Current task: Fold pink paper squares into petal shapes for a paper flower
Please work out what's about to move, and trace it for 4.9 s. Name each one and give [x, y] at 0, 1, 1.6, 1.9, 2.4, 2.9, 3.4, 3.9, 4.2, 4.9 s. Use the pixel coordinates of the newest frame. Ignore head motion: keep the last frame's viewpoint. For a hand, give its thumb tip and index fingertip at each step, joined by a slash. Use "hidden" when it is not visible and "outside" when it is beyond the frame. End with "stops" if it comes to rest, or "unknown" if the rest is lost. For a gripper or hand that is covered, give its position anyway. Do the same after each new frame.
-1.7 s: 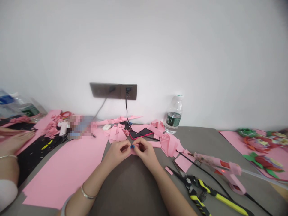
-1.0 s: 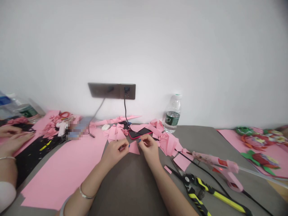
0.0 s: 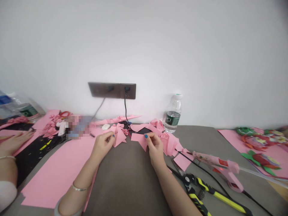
pink paper square: [140, 140] [132, 141] [130, 139] [131, 138] [137, 144] [132, 139] [137, 139] [135, 140] [134, 137] [133, 140]
left hand: [114, 138]/[114, 144] [123, 142]/[127, 144] [125, 137]/[124, 138] [125, 137]/[123, 142] [132, 146]/[132, 142] [127, 138]/[125, 143] [130, 145]/[132, 144] [134, 149]/[132, 149] [130, 142]/[127, 148] [127, 141]/[127, 141]
right hand: [145, 135]/[144, 138] [145, 139]/[145, 141] [136, 141]/[135, 141] [138, 139]/[138, 139] [144, 135]/[144, 129] [136, 141]/[134, 135] [141, 136]/[140, 137] [140, 136]/[142, 140] [138, 138]/[139, 141] [136, 139]/[138, 143]

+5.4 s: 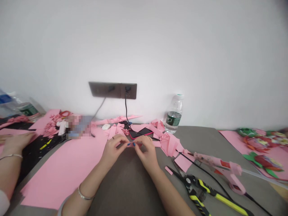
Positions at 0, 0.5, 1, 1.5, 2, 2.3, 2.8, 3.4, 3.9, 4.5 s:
pink paper square: [132, 145] [133, 142] [133, 149] [141, 140] [132, 144] [132, 145] [132, 138] [133, 155] [134, 160] [137, 162]
left hand: [128, 142]/[128, 145] [124, 139]/[125, 142] [129, 145]/[129, 146] [122, 138]/[120, 141] [129, 140]/[128, 142] [128, 138]/[123, 142] [128, 138]/[123, 141] [131, 145]/[130, 148] [132, 148]/[127, 153] [132, 149]/[129, 156]
right hand: [136, 143]/[133, 145] [144, 141]/[144, 142] [135, 143]/[133, 147] [149, 135]/[148, 139] [136, 142]/[133, 146] [136, 141]/[132, 143] [140, 140]/[137, 133] [134, 144]/[133, 146] [133, 147]/[134, 151] [133, 147]/[135, 151]

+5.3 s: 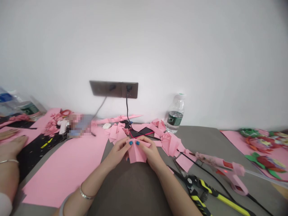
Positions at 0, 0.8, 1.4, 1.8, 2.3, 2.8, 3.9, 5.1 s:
pink paper square: [137, 152] [136, 148] [137, 144] [129, 164] stops
pink paper square: hidden hidden [121, 137] [121, 137] [121, 137] [122, 134] [134, 138] [135, 141]
narrow pink paper strip: hidden [124, 144] [113, 135] [116, 132] [115, 131] hidden hidden hidden
left hand: [132, 140]/[132, 146] [125, 135]/[123, 143] [111, 128]/[111, 134] [118, 131]/[119, 132] [116, 133]/[117, 129] [120, 137]/[119, 140] [130, 142]/[131, 135] [131, 141]/[131, 140]
right hand: [137, 141]/[136, 143] [138, 140]/[135, 141] [136, 143]/[134, 143] [136, 142]/[132, 142] [152, 134]/[153, 124] [145, 136]/[142, 129] [137, 140]/[138, 144] [138, 139]/[140, 138]

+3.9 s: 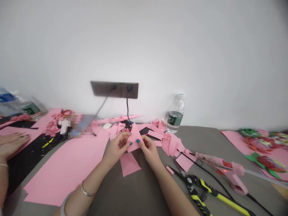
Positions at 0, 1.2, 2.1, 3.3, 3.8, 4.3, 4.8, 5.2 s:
pink paper square: [135, 138] [135, 141] [135, 144] [135, 142] [133, 146] [136, 141] [134, 146] [134, 145]
left hand: [130, 142]/[131, 135] [131, 141]/[131, 139] [133, 143]/[133, 146] [130, 142]/[133, 143] [130, 144]/[135, 143] [125, 140]/[129, 139] [131, 144]/[130, 146] [130, 143]/[128, 146]
right hand: [138, 140]/[139, 144] [138, 139]/[141, 138] [137, 140]/[137, 141] [139, 140]/[138, 138] [138, 144]/[136, 147] [144, 139]/[142, 136] [135, 143]/[134, 147] [137, 142]/[136, 145]

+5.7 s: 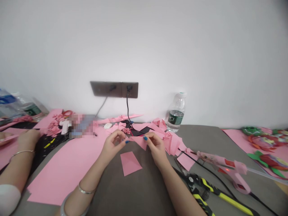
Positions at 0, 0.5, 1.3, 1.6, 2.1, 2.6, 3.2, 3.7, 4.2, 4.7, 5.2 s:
pink paper square: [139, 141] [143, 139] [132, 141] [134, 140] [136, 137] [140, 140] [134, 144] [135, 144] [135, 143] [136, 145] [135, 142]
left hand: [126, 139]/[123, 139] [125, 138]/[121, 141] [128, 137]/[123, 141] [129, 139]/[128, 129] [130, 141]/[132, 131] [135, 145]/[137, 143] [130, 141]/[130, 138] [132, 143]/[134, 144] [130, 139]/[130, 142] [130, 140]/[130, 143] [126, 137]/[129, 137]
right hand: [146, 136]/[145, 139] [149, 134]/[149, 137] [142, 139]/[136, 135] [137, 140]/[137, 143] [139, 140]/[140, 141] [148, 134]/[150, 128] [139, 140]/[138, 139] [139, 143]/[136, 144] [140, 138]/[141, 141] [141, 137]/[141, 142] [142, 136]/[145, 142]

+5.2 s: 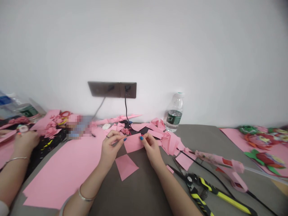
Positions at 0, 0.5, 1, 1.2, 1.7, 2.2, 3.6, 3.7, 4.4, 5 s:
pink paper square: [134, 143] [136, 144] [136, 163] [138, 168] [140, 168] [140, 167] [137, 148] [134, 148] [135, 147] [135, 146]
left hand: [125, 137]/[127, 138] [129, 142]/[131, 144] [133, 145]/[130, 150] [135, 151]/[128, 156] [135, 150]/[128, 158] [134, 148]/[128, 156] [130, 140]/[128, 144] [127, 137]/[125, 142] [129, 139]/[129, 141] [122, 134]/[124, 139]
right hand: [141, 136]/[144, 142] [140, 138]/[140, 143] [135, 147]/[137, 154] [134, 149]/[138, 157] [134, 150]/[139, 156] [134, 149]/[138, 155] [142, 137]/[144, 143] [141, 138]/[144, 144] [142, 137]/[143, 143] [143, 136]/[142, 142]

